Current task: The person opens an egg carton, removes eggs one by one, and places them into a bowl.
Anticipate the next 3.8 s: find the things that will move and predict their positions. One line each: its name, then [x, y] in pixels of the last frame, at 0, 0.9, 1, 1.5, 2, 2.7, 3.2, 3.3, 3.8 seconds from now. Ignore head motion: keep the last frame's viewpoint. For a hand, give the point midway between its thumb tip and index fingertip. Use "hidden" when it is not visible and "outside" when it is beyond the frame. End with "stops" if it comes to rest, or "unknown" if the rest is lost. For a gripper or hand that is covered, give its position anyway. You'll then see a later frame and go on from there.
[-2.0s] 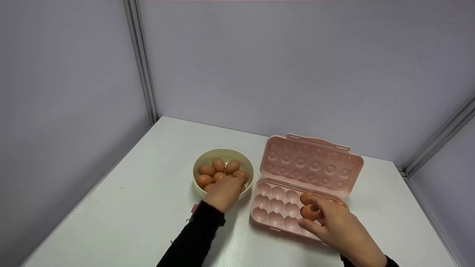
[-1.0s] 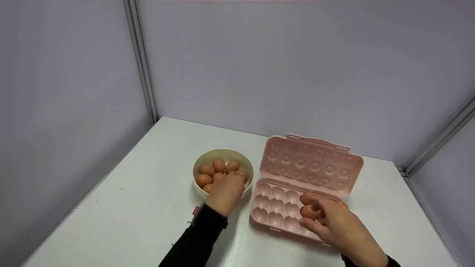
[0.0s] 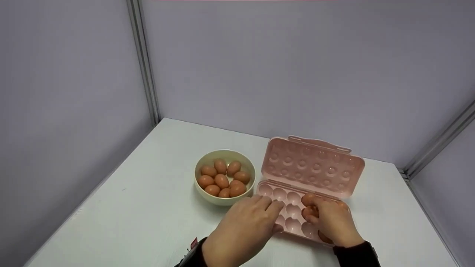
brown egg: [308, 214] [309, 212] [311, 209] [301, 212] [300, 218] [297, 219] [292, 215] [291, 214] [281, 206]
left hand: [279, 220] [283, 224] [283, 224] [289, 219] [297, 220] [292, 220] [288, 216] [287, 215] [275, 207]
right hand: [307, 212] [308, 210] [309, 208] [297, 211] [292, 213] [288, 214] stops

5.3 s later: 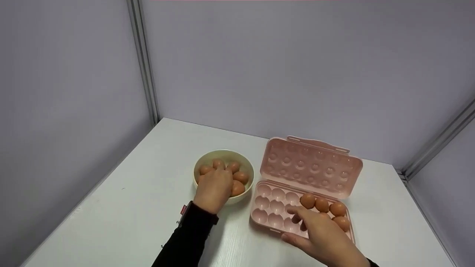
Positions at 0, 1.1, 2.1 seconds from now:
left hand: [229, 176] [224, 181] [245, 190]
right hand: [282, 224] [298, 214] [298, 214]

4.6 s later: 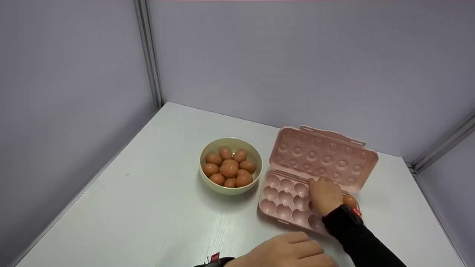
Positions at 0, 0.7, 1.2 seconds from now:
left hand: outside [341, 243] [327, 225]
right hand: [313, 196] [327, 221] [325, 220]

